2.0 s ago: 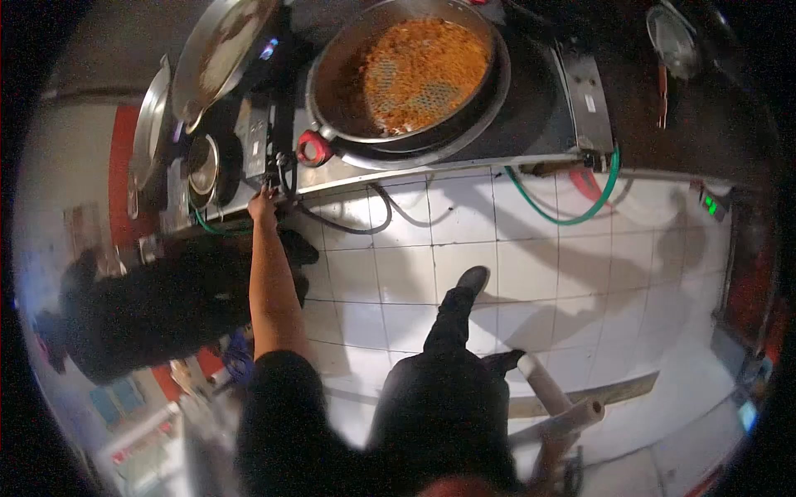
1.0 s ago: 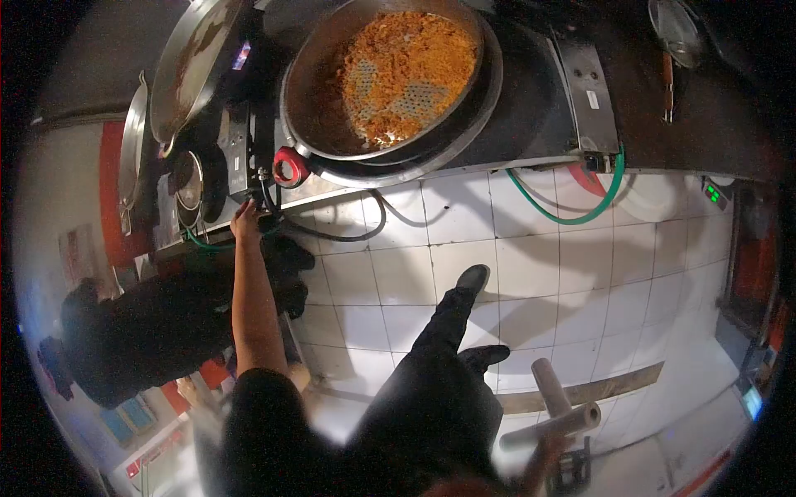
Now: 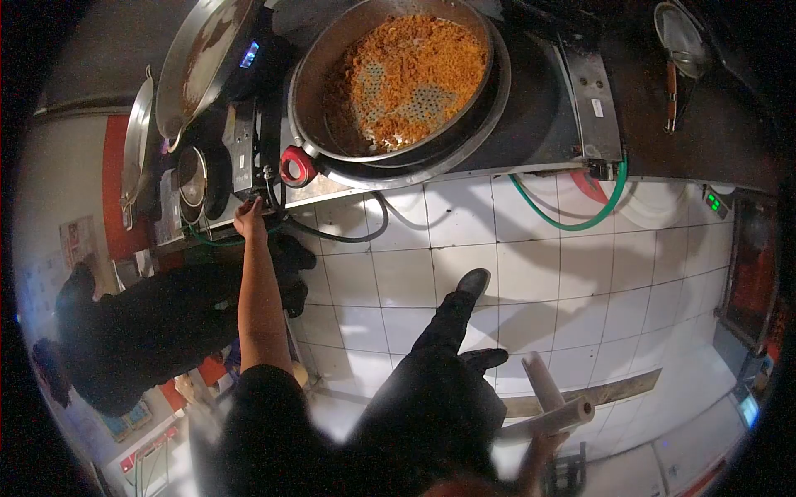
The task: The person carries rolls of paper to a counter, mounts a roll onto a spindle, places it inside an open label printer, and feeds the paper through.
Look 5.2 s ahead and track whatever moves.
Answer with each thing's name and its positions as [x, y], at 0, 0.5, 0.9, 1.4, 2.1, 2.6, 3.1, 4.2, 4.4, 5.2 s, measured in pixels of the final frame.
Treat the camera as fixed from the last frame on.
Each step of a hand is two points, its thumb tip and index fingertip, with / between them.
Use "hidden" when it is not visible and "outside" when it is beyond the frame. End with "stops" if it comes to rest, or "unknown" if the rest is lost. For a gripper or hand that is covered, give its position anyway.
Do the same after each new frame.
long wrapped pack of white paper rolls: [544, 385] [538, 383] [539, 383] [548, 384] [615, 472] [655, 482] [675, 485] hidden hidden hidden
long wrapped pack of white paper rolls: [546, 421] [540, 421] [543, 421] [555, 419] [606, 489] outside [669, 493] hidden hidden hidden
left hand: [260, 197]/[249, 199] [258, 197]/[248, 198] [259, 197]/[249, 201] [264, 199]/[249, 199] [574, 417]/[578, 403] [694, 386]/[691, 377] unknown
right hand: [535, 421]/[570, 420] [530, 421]/[566, 420] [531, 418]/[564, 417] [538, 419]/[572, 413] [594, 492]/[609, 488] [624, 496]/outside [666, 493]/[665, 495] unknown

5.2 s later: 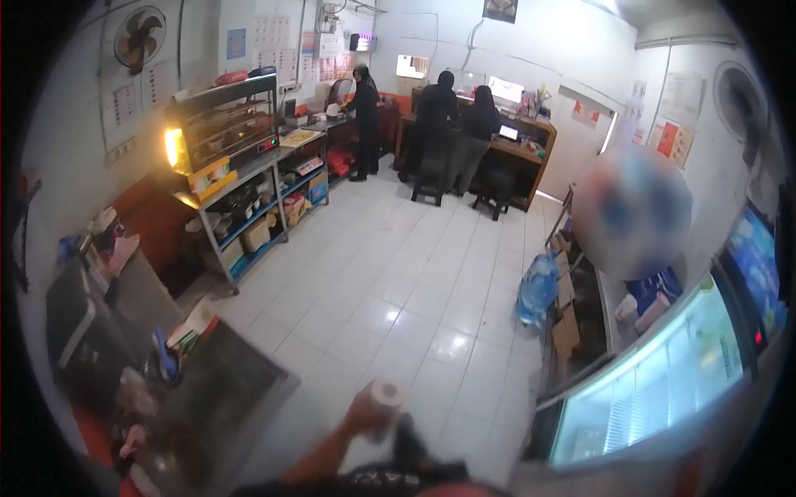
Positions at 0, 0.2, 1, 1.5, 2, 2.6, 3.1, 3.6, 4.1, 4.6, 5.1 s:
long wrapped pack of white paper rolls: [381, 410] [397, 342] [344, 182] [359, 159] [357, 141] hidden hidden [373, 148] [379, 136] [385, 124] [370, 116]
long wrapped pack of white paper rolls: hidden hidden hidden hidden [401, 157] [420, 158] [434, 159] [419, 145] [432, 143] hidden hidden
left hand: [399, 415]/[391, 388] [411, 343]/[403, 322] [353, 182]/[343, 180] [366, 160]/[358, 158] [362, 141]/[357, 140] [361, 169]/[358, 172] [382, 147]/[380, 150] [373, 146]/[371, 149] [377, 135]/[376, 138] [387, 124]/[382, 128] [375, 116]/[368, 119]
right hand: [495, 469]/[494, 460] [499, 395]/[492, 388] [428, 210]/[427, 210] [427, 195]/[428, 196] [399, 157]/[402, 157] [422, 180]/[424, 187] [431, 156]/[432, 162] [418, 143]/[418, 147] [433, 140]/[438, 142] [395, 144]/[393, 146] [373, 115]/[371, 114]

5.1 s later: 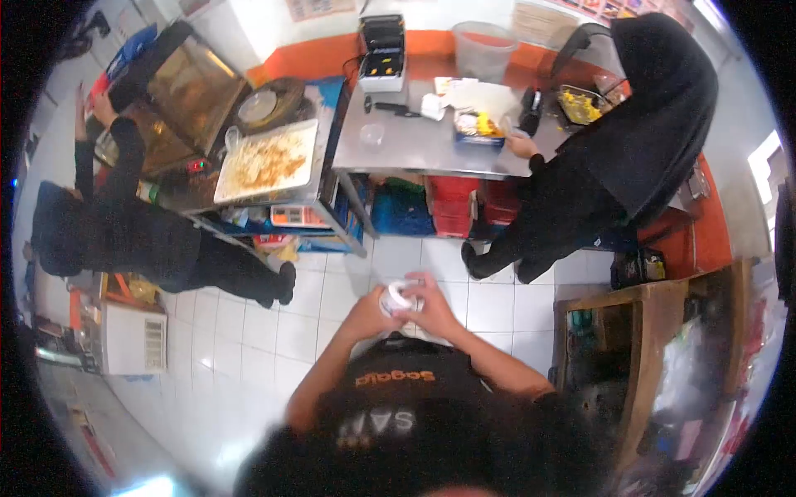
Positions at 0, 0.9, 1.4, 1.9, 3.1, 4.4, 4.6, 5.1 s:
long wrapped pack of white paper rolls: [397, 302] [363, 157] [377, 99] [372, 68] [376, 70] [371, 75] [371, 74] [373, 88]
left hand: [407, 321]/[393, 292] [381, 177]/[374, 152] [391, 117]/[382, 98] [367, 80]/[373, 68] [368, 78]/[364, 77] [364, 66]/[364, 73] [365, 66]/[365, 73] [377, 78]/[377, 76]
right hand: [397, 315]/[402, 299] [373, 160]/[370, 150] [380, 98]/[383, 92] [374, 73]/[377, 69] [377, 71]/[379, 69] [402, 67]/[399, 75] [404, 60]/[401, 66] [407, 78]/[406, 80]

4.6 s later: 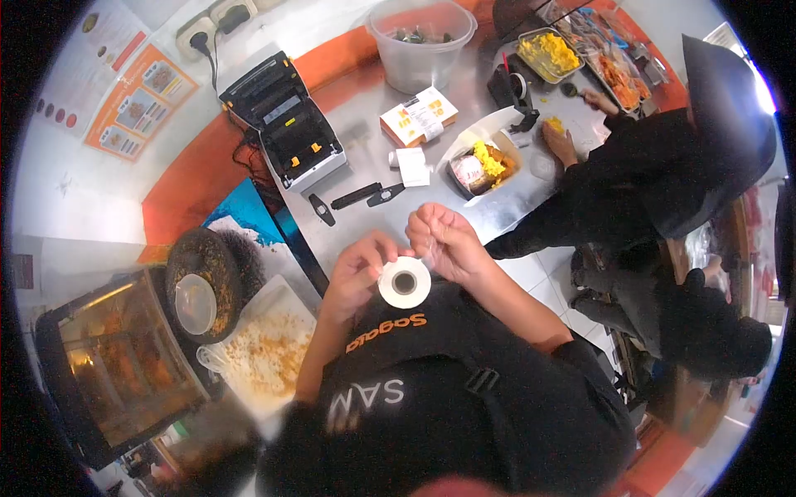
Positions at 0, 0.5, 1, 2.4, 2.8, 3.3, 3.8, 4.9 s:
long wrapped pack of white paper rolls: [403, 283] [406, 285] [408, 291] [389, 260] [375, 288] [369, 282] [432, 258] hidden
small white label roll: hidden hidden hidden [415, 228] [427, 245] [461, 222] [456, 228] [392, 228]
left hand: [376, 271]/[378, 275] [406, 272]/[396, 261] [390, 248]/[389, 255] [423, 257]/[414, 235] [430, 264]/[412, 249] [422, 261]/[410, 243] [432, 242]/[425, 208] [394, 267]/[369, 230]
right hand: [436, 216]/[431, 224] [427, 216]/[423, 215] [408, 281]/[409, 268] [415, 245]/[417, 224] [424, 262]/[433, 236] [470, 219]/[473, 226] [474, 212]/[456, 210] [420, 242]/[414, 223]

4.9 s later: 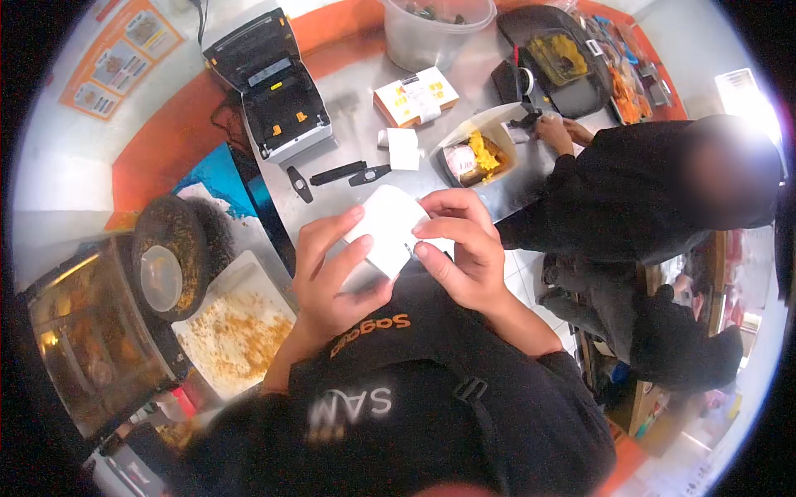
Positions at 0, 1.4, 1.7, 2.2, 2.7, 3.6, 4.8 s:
small white label roll: [388, 230] [390, 233] [384, 227] [380, 232] [376, 234] [375, 251] [384, 237]
left hand: [383, 269]/[364, 233] [383, 274]/[378, 254] [380, 271]/[376, 247] [380, 273]/[378, 248] [375, 280]/[375, 247] [377, 288]/[377, 245] [379, 265]/[370, 217]
right hand: [419, 248]/[416, 228] [422, 242]/[424, 233] [414, 237]/[418, 229] [414, 236]/[414, 228] [419, 238]/[414, 221] [415, 248]/[417, 239] [409, 231]/[412, 229]

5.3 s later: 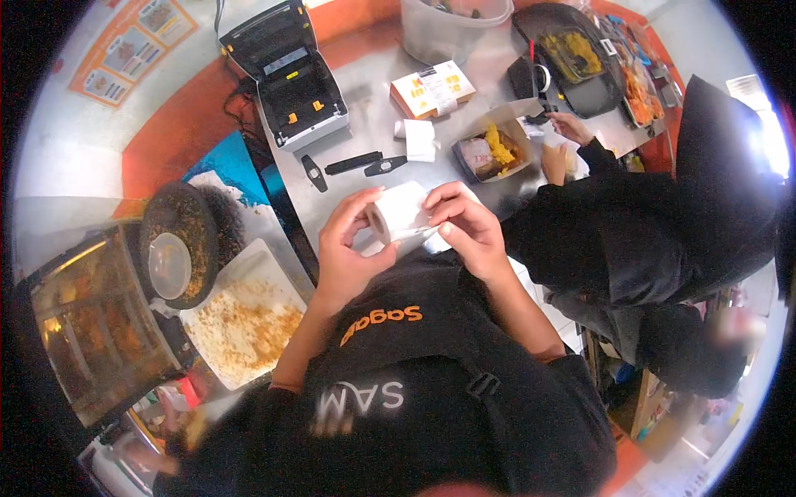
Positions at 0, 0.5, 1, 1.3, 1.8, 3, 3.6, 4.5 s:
small white label roll: [399, 212] [390, 213] [385, 215] [380, 219] [365, 243] [356, 229] [361, 218] [346, 174]
white paper cover strip: hidden hidden hidden [400, 239] [421, 236] [428, 209] [428, 209] hidden
left hand: [392, 244]/[380, 190] [387, 243]/[369, 193] [384, 241]/[366, 201] [367, 236]/[360, 208] [322, 219]/[373, 214] [366, 249]/[331, 221] [360, 228]/[342, 200] [327, 193]/[293, 149]
right hand: [434, 231]/[434, 227] [417, 237]/[416, 228] [405, 238]/[401, 208] [403, 246]/[399, 224] [441, 248]/[451, 244] [360, 231]/[353, 216] [367, 207]/[369, 200] [343, 215]/[344, 144]

